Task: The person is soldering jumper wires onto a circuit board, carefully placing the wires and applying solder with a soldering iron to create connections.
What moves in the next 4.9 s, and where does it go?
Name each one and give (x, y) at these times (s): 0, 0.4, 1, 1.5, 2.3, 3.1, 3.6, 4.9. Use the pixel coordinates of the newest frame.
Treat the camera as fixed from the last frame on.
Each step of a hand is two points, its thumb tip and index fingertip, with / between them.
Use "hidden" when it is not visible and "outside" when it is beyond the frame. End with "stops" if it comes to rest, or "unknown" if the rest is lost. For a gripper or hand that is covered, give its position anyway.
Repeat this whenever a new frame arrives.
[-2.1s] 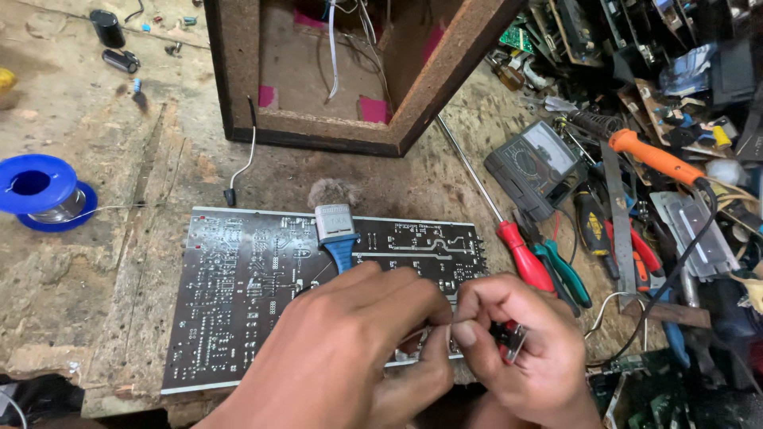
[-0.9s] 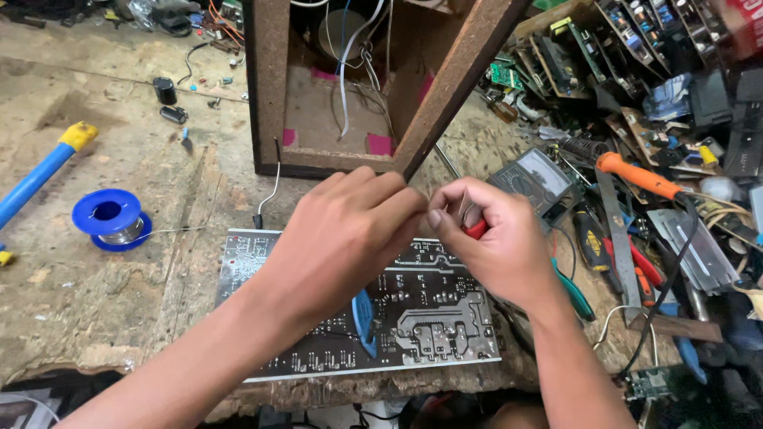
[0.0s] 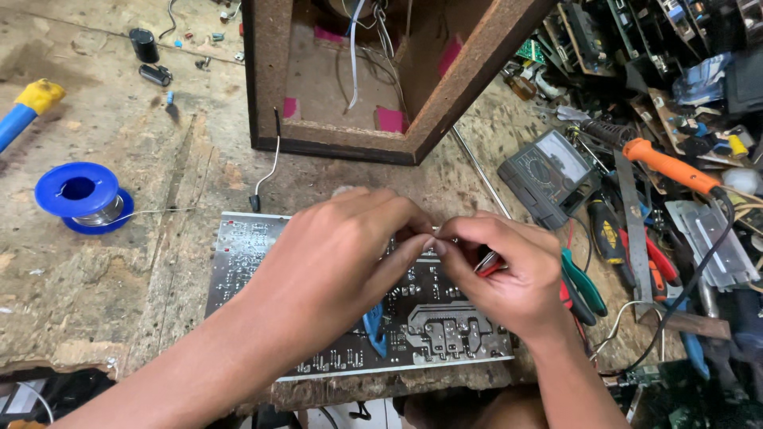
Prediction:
blue-handled brush: (373, 319) (373, 319) (373, 319) (373, 319) (373, 319) (466, 232) hidden (504, 201)
red utility knife: (489, 263) (489, 210) (472, 219) stops
thin white jumper wire: (433, 232) (404, 226) (350, 212) (331, 224) (368, 233) (333, 228) (345, 228) (275, 185)
left hand: (429, 248)/(417, 236) (399, 236)/(385, 229) (338, 220)/(323, 214) (319, 231)/(299, 224) (363, 239)/(338, 235) (344, 236)/(337, 229) (362, 238)/(360, 226) (303, 190)/(292, 176)
right hand: (434, 241)/(443, 235) (452, 215)/(465, 191) (397, 231)/(394, 193) (355, 227)/(362, 226) (379, 230)/(383, 240) (463, 255)/(470, 249) (446, 207)/(467, 207) (366, 387)/(317, 229)

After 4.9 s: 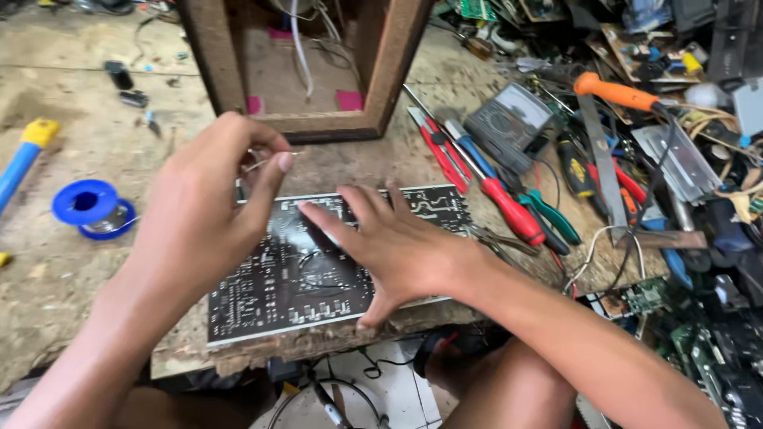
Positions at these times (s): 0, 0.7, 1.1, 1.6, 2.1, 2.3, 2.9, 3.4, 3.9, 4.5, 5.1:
dark circuit board: (340, 260) (309, 192) (318, 186) stops
blue solder spool: (93, 210) (93, 210) (176, 228) (276, 249) (372, 270) (370, 270) (367, 270) (393, 267) (402, 260) (401, 249) (395, 259)
thin white jumper wire: (265, 161) (221, 158) (153, 132) (145, 145) (338, 212) (366, 231) (374, 242) (381, 252) (380, 273) (386, 264) (352, 234)
left hand: (285, 162)/(276, 154) (242, 158)/(237, 147) (164, 133)/(155, 123) (173, 142)/(169, 135) (371, 252)/(348, 200) (394, 285)/(369, 220) (379, 295)/(374, 235) (394, 293)/(390, 246) (402, 294)/(381, 257) (396, 281)/(381, 254) (402, 300)/(345, 253)
right hand: (367, 332)/(307, 203) (322, 259)/(279, 145) (184, 269)/(169, 197) (178, 276)/(168, 219) (368, 304)/(371, 248) (397, 293)/(383, 225) (396, 275)/(382, 256) (424, 238)/(428, 244) (418, 234)/(417, 234) (424, 224)/(420, 225) (401, 248)/(397, 243)

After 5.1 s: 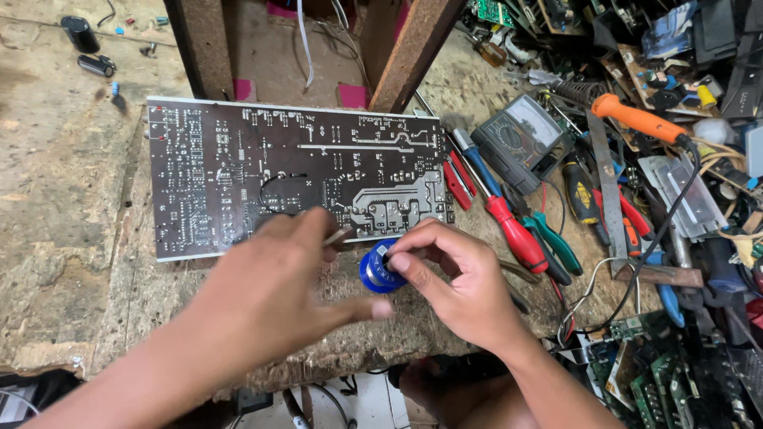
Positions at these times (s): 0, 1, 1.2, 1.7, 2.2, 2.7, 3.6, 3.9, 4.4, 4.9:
orange soldering iron: (613, 107) (613, 107) (613, 107) (613, 107) (613, 107) (613, 107) (715, 147) (557, 236) (541, 248) (538, 248)
thin white jumper wire: (337, 237) hidden hidden hidden hidden hidden hidden (359, 215) (361, 219) (365, 224)
left hand: (393, 320)/(328, 258) (357, 234)/(342, 240) (354, 220)/(341, 227) (361, 220)/(346, 223) (353, 219)/(341, 224) (351, 215)/(342, 222) (340, 215)/(341, 213) (347, 221)/(340, 216) (348, 219)/(334, 228) (352, 224)/(340, 227)
right hand: (396, 263)/(391, 254) (429, 251)/(426, 222) (409, 255)/(409, 243) (379, 245)/(382, 261) (419, 232)/(408, 232) (652, 131)/(657, 131) outside (591, 256)/(604, 243) (584, 264)/(591, 250) (582, 263)/(586, 255)

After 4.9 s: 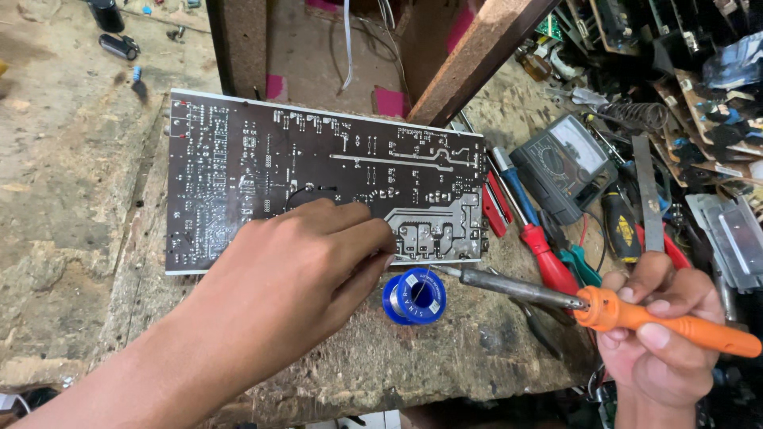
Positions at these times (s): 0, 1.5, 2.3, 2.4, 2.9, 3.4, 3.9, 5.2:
orange soldering iron: (604, 310) (608, 319) (601, 317) (602, 317) (604, 318) (600, 319) (599, 320) (592, 319)
thin white jumper wire: (403, 260) (412, 267) (415, 271) (416, 272) (415, 272) (415, 275) stops
left hand: (389, 259)/(374, 260) (396, 269)/(378, 273) (401, 272)/(381, 272) (401, 273)/(382, 273) (403, 274)/(381, 275) (403, 276)/(378, 280) (399, 278)/(381, 282) (399, 281)/(381, 284)

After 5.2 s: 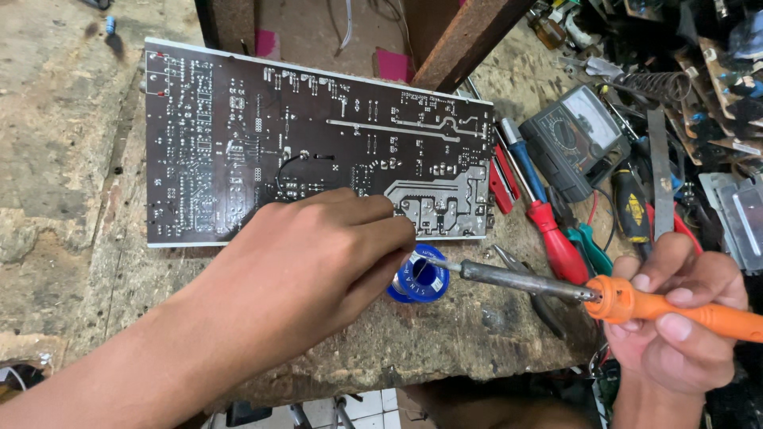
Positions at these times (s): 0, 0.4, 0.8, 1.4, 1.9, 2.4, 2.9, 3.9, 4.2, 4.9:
orange soldering iron: (615, 299) (618, 299) (620, 298) (619, 298) (619, 298) (625, 297) (627, 298) (632, 298) (661, 272) (590, 217)
left hand: (404, 256)/(384, 260) (403, 256)/(380, 264) (399, 261)/(381, 264) (403, 256)/(381, 267) (403, 256)/(383, 263) (400, 252)/(385, 263) (402, 250)/(385, 262) (402, 249)/(386, 261) (394, 240)/(384, 240) (330, 167)/(365, 150)
right hand: (669, 320)/(680, 303) (676, 321)/(684, 305) (674, 317)/(684, 305) (676, 315)/(685, 307) (675, 317)/(683, 304) (678, 315)/(687, 306) (683, 316)/(695, 307) (688, 320)/(699, 307) (712, 298)/(708, 283) (624, 232)/(628, 226)

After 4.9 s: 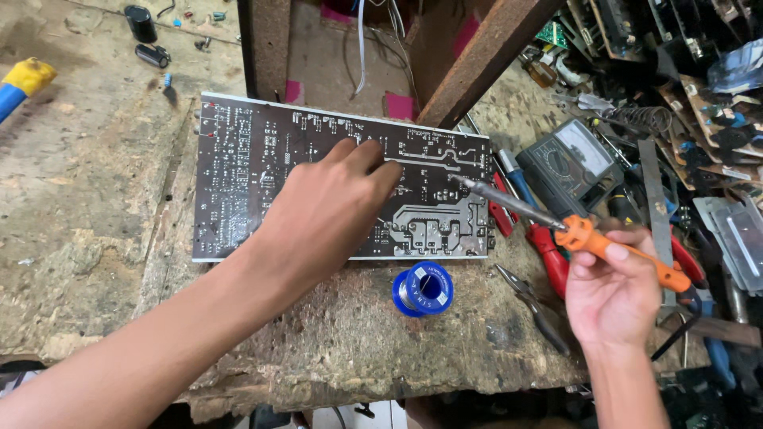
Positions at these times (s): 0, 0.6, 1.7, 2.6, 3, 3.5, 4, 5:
orange soldering iron: (582, 236) (543, 234) (534, 242) (534, 244) (529, 257) (520, 271) (526, 267) (530, 260)
left hand: (345, 193)/(375, 178) (347, 173)/(385, 162) (366, 187)/(386, 174) (343, 183)/(378, 174) (346, 182)/(377, 174) (343, 181)/(376, 177) (344, 180)/(379, 171) (340, 184)/(379, 177)
right hand: (613, 249)/(616, 244) (572, 245)/(576, 238) (559, 259)/(566, 255) (560, 259)/(569, 255) (550, 277)/(562, 273) (535, 292)/(555, 290) (546, 287)/(563, 284) (553, 282)/(570, 277)

